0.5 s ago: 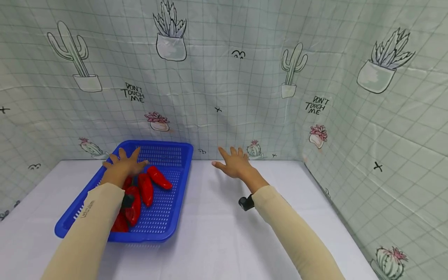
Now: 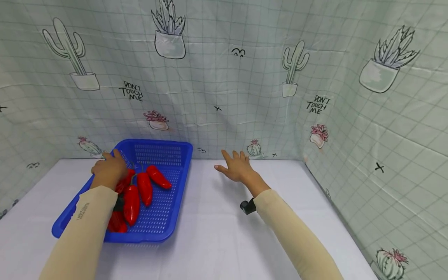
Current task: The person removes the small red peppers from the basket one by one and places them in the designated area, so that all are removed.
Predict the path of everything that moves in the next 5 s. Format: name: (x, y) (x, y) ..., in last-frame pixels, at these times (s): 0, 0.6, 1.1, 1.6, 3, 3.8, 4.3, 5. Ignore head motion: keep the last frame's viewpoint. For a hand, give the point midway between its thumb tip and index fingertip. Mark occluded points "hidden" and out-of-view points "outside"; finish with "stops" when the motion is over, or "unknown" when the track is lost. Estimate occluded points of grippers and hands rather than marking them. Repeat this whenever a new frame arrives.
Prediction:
left hand: (125, 158) (116, 160) (116, 159) unknown
right hand: (221, 158) (224, 160) (223, 163) (223, 162) (176, 138) (158, 149) (160, 167) (158, 178)

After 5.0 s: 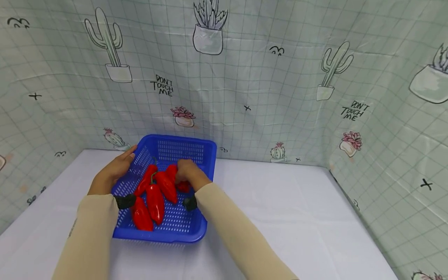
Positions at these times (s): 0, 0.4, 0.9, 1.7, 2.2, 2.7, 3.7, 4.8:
small red pepper: (178, 178) (178, 178) (178, 177) (175, 168) (177, 161) (184, 154) (212, 152) (228, 178)
right hand: (181, 176) (180, 171) (180, 163) (176, 156) (177, 149) (183, 141) (210, 140) (224, 166)

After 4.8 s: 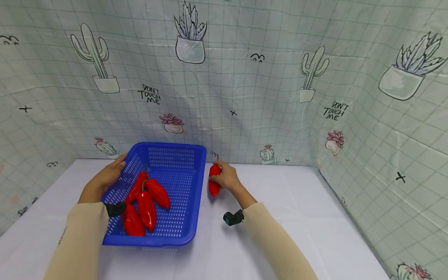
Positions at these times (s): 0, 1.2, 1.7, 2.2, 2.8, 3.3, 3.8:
small red pepper: (214, 180) (222, 189) (217, 187) stops
right hand: (214, 169) (222, 175) (230, 170) (222, 154) (200, 144) (177, 145) (167, 154)

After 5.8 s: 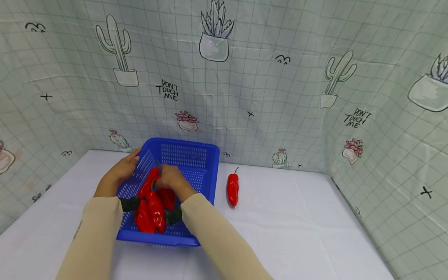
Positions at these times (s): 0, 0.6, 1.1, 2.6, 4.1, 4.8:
small red pepper: (167, 196) (162, 179) (159, 177) (173, 158) (202, 159) (218, 165)
right hand: (162, 178) (162, 159) (159, 162) (175, 145) (203, 147) (219, 153)

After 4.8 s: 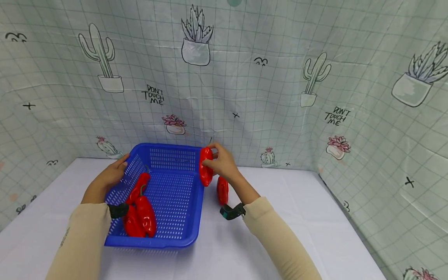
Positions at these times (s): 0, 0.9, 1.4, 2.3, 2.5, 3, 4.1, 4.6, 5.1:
small red pepper: (206, 166) (223, 177) (231, 180) (233, 189) (233, 189) (232, 190) (229, 187) stops
right hand: (207, 155) (224, 164) (233, 168) (234, 175) (233, 176) (236, 177) (235, 158) (217, 148) (201, 145)

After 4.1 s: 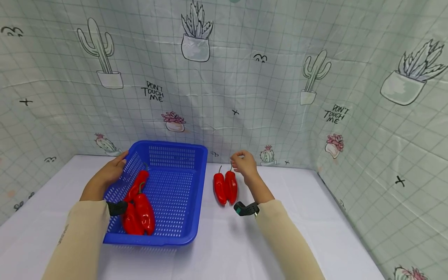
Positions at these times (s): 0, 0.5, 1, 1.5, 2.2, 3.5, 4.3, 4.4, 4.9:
right hand: (234, 156) (216, 146) (201, 142) (187, 144) (165, 148) (153, 172) (140, 172) (140, 171) (142, 164)

